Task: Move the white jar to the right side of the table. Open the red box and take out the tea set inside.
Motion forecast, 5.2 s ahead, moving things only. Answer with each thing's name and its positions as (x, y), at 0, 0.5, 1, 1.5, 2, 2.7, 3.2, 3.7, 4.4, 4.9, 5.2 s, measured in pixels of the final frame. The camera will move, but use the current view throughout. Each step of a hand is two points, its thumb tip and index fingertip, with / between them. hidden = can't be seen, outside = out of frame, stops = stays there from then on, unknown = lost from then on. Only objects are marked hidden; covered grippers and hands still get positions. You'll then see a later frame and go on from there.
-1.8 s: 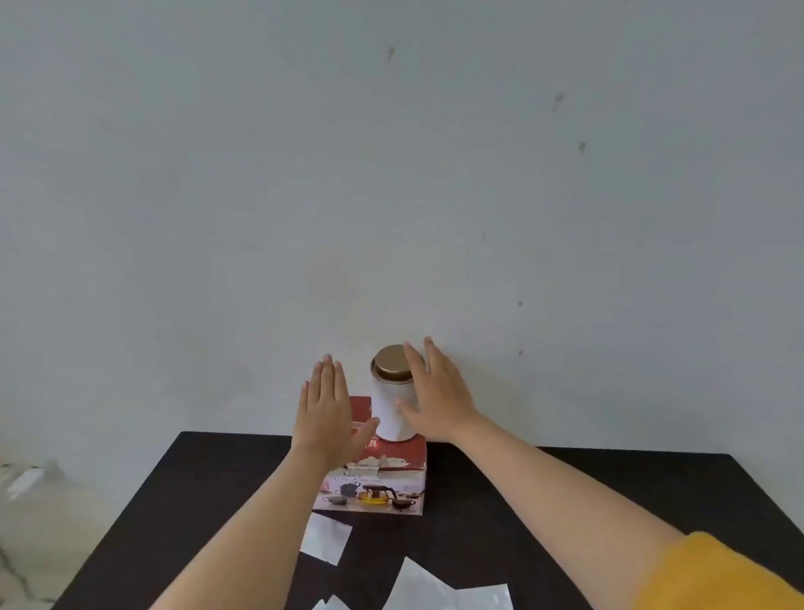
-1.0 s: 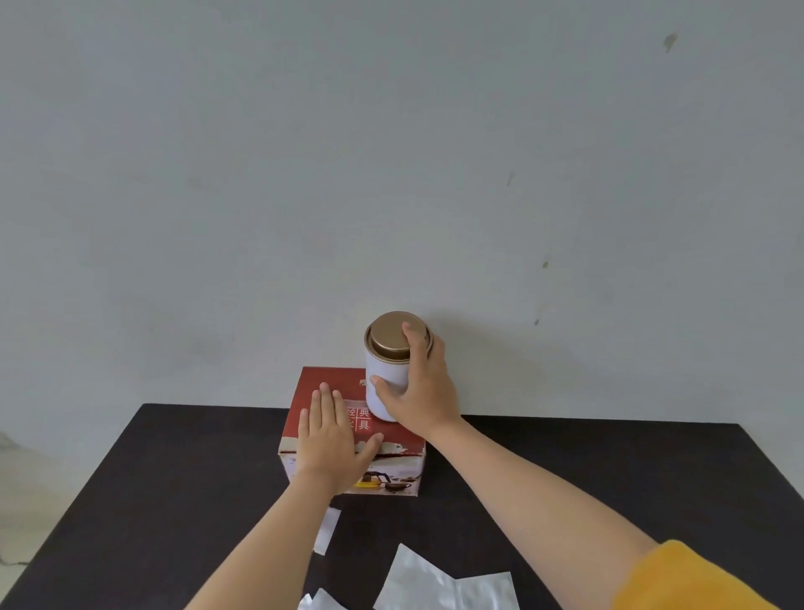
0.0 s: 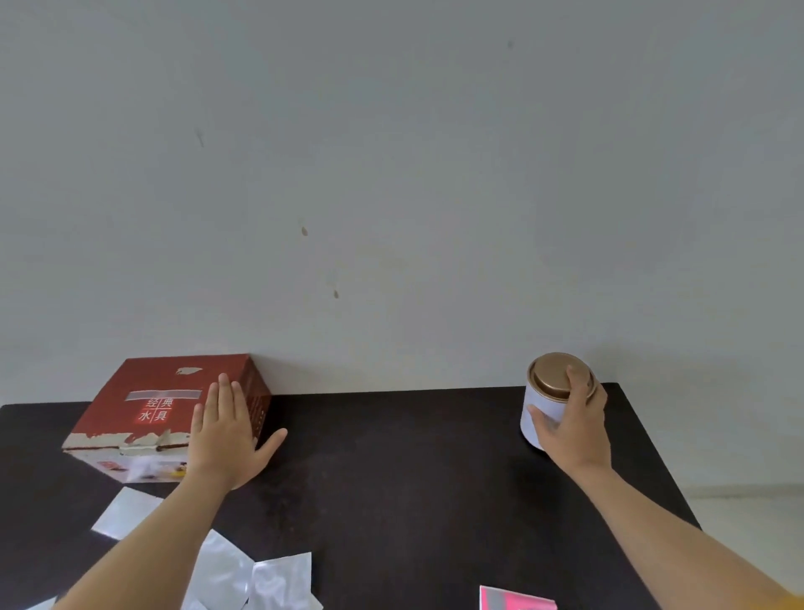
white jar with gold lid: (555, 401) (564, 385) stops
red cardboard box: (167, 418) (167, 418) (167, 418) (167, 418) (161, 423) (171, 421) (176, 421) (145, 466) (99, 494) (159, 466) (160, 468)
left hand: (283, 423)/(230, 387) (287, 423)/(232, 390) (287, 424)/(234, 382) (192, 428)/(192, 402) (129, 464)/(123, 402) (132, 443)/(129, 401) (134, 455)/(103, 418) (97, 512)/(68, 468) (11, 437)/outside (93, 437)/(111, 401) (86, 443)/(111, 401)
right hand: (530, 413)/(570, 365) (542, 395)/(584, 354) (544, 407)/(591, 354) (342, 422)/(382, 371) (145, 474)/(163, 425) (131, 477)/(156, 446) (178, 423)/(216, 407) (133, 490)/(172, 462) (86, 431)/(145, 392) (148, 441)/(196, 388) (124, 457)/(130, 409)

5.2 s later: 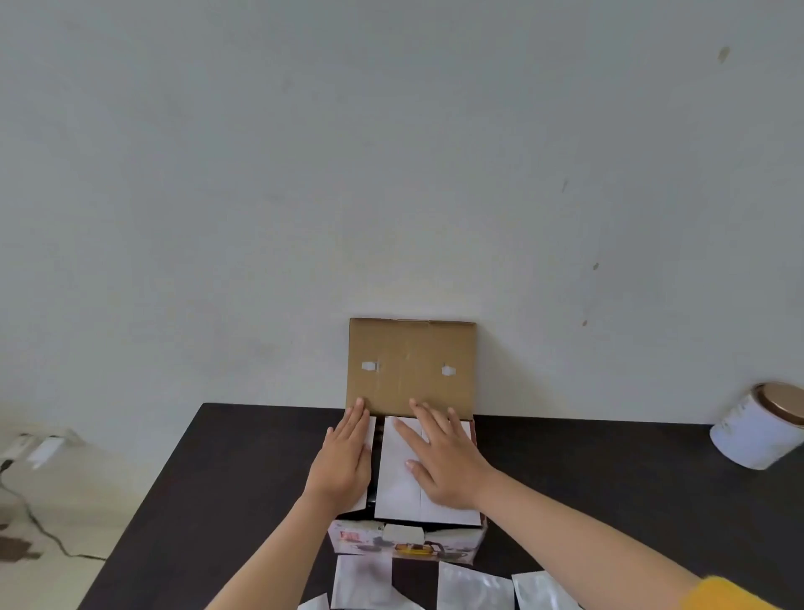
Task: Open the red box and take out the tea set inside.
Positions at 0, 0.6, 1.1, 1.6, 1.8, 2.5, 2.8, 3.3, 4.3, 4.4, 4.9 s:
round wooden coasters: hidden hidden (437, 500) (437, 500) (437, 500) (437, 500) (437, 500) (444, 504) (532, 474) (563, 487) (661, 489)
left hand: (365, 442)/(366, 405) (364, 437)/(358, 403) (365, 436)/(358, 401) (376, 438)/(358, 404) (378, 441)/(359, 404) (374, 441)/(381, 408) (343, 432)/(360, 394) (379, 461)/(322, 431) (491, 497)/(390, 446) stops
right hand: (408, 458)/(397, 414) (399, 443)/(378, 419) (406, 417)/(415, 414) (438, 478)/(460, 431) (423, 491)/(445, 436) (410, 485)/(454, 435) (411, 484)/(453, 437) (415, 510)/(442, 441) (490, 487)/(515, 434) (518, 500)/(545, 443) (622, 509)/(641, 466)

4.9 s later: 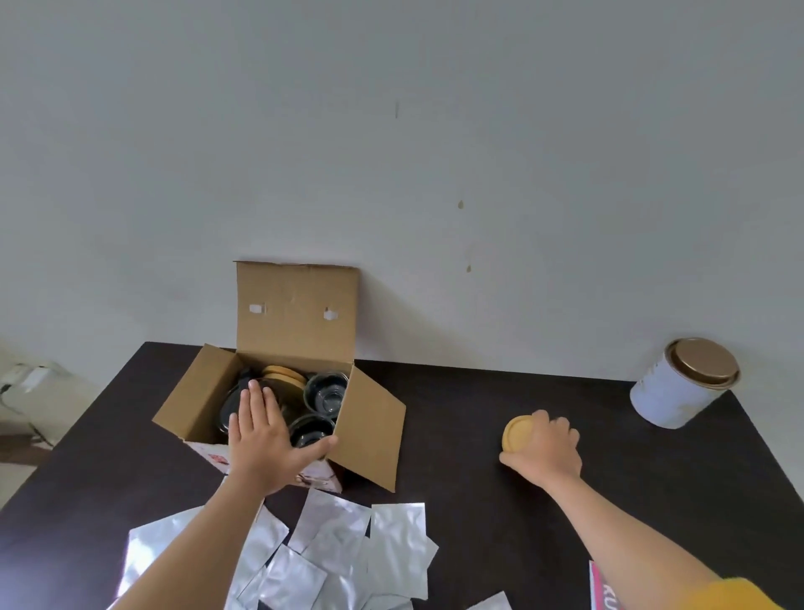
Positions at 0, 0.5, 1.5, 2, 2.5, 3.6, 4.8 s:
round wooden coasters: (524, 438) (549, 391) stops
glass cup with black handle: (327, 395) (327, 395) (321, 393) (320, 389) (347, 366) (614, 418) (609, 388)
right hand: (499, 456)/(534, 417) (521, 402)/(561, 383) (307, 390)/(327, 369) (299, 401)/(325, 373) (324, 378)/(356, 349) (620, 424)/(616, 404) (455, 391)/(451, 361)

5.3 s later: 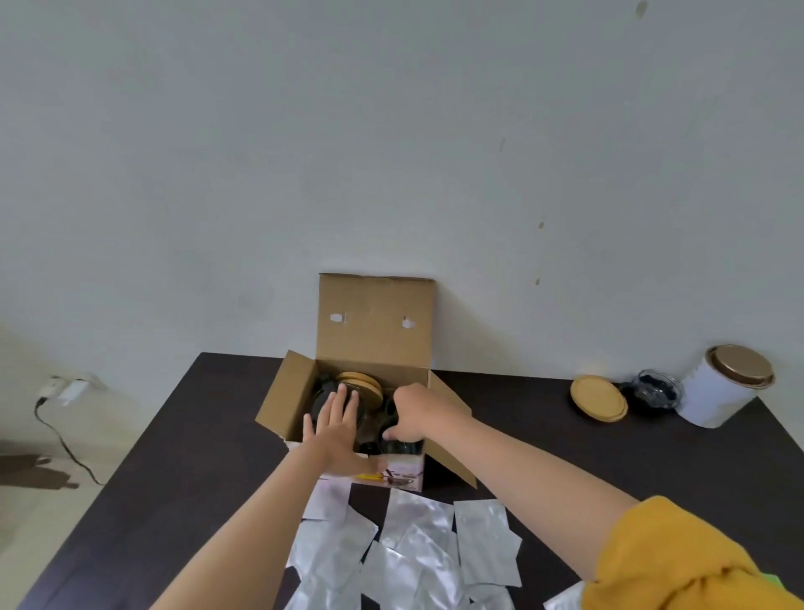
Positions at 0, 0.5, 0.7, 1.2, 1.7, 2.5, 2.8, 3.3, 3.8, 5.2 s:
glass cup with black handle: (401, 436) (395, 436) (402, 381) (572, 432) (675, 466) (662, 427) (673, 426) stops
glass cup with black handle: (405, 409) (405, 409) (405, 409) (405, 409) (405, 409) (405, 409) (405, 409) (405, 409) (393, 413) (611, 454)
left hand: (386, 461)/(355, 390) (386, 470)/(353, 389) (397, 468)/(354, 388) (436, 439)/(353, 388) (435, 438)/(352, 387) (435, 440)/(353, 388) (437, 439)/(354, 387) (408, 448)/(358, 389) (403, 449)/(358, 388) (427, 433)/(355, 388)
right hand: (383, 431)/(397, 416) (372, 435)/(391, 422) (383, 395)/(403, 374) (559, 446)/(576, 418) (663, 462)/(685, 444) (647, 421)/(674, 408) (604, 427)/(616, 403) (407, 406)/(407, 385) (389, 414)/(393, 409) (609, 478)/(607, 440)

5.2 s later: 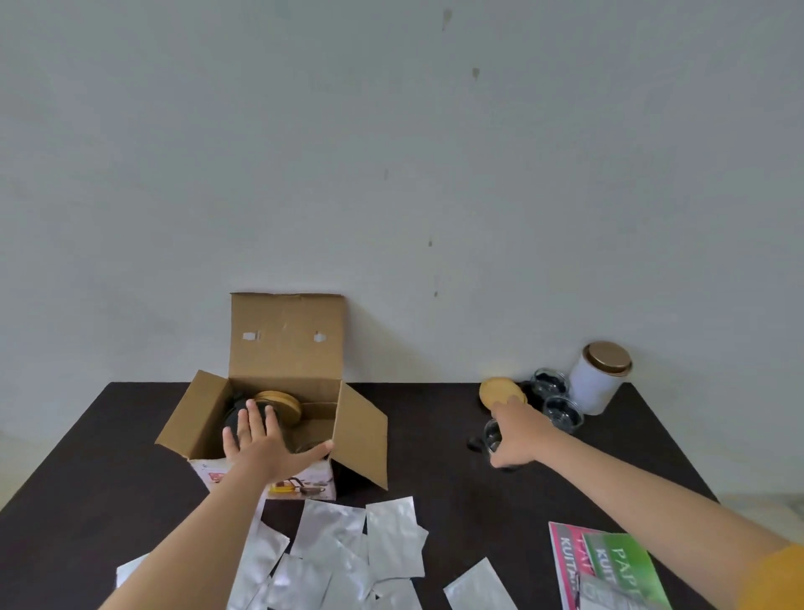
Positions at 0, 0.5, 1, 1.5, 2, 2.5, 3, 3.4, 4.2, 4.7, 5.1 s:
glass cup with black handle: (500, 441) (570, 467) (565, 453) (574, 452) stops
glass cup with black handle: (316, 449) (316, 449) (316, 449) (316, 449) (316, 449) (306, 457) (302, 417) (424, 424) (615, 412) (597, 425) (597, 424)
left hand: (332, 438)/(267, 402) (341, 438)/(267, 405) (340, 438)/(268, 402) (342, 436)/(270, 401) (280, 455)/(249, 400) (277, 474)/(247, 399) (278, 474)/(246, 401) (321, 445)/(256, 397) (341, 427)/(276, 407) stops
right hand: (496, 462)/(497, 430) (573, 482)/(566, 436) (572, 464)/(562, 428) (457, 442)/(451, 409) (302, 426)/(304, 407) (300, 459)/(306, 455) (281, 425)/(303, 397) (404, 433)/(426, 402) (596, 417)/(621, 395) (589, 429)/(604, 406) (589, 426)/(601, 402)

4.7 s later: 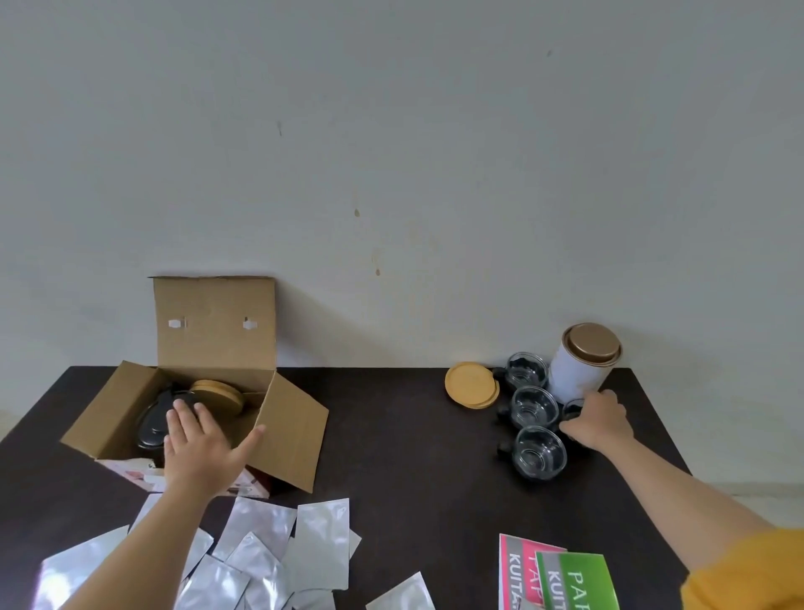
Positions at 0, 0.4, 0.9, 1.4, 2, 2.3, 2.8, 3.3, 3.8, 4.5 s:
round wooden coasters: (217, 396) (217, 396) (217, 396) (217, 396) (204, 386) (198, 376) (336, 407) (376, 431) (353, 429) (324, 446)
left hand: (262, 427)/(199, 404) (262, 426)/(199, 404) (256, 417)/(197, 399) (188, 417)/(161, 382) (193, 433)/(173, 411) (188, 426)/(166, 402) (189, 422)/(167, 397) (187, 421)/(166, 396) (179, 423)/(166, 390) (163, 463)/(116, 404)
right hand: (560, 426)/(584, 398) (558, 425)/(577, 396) (389, 409)/(412, 378) (203, 392)/(226, 384) (185, 380)/(238, 393) (184, 359)/(242, 377) (324, 403)/(361, 408) (357, 447)/(398, 438) (335, 430)/(401, 399) (131, 444)/(183, 391)

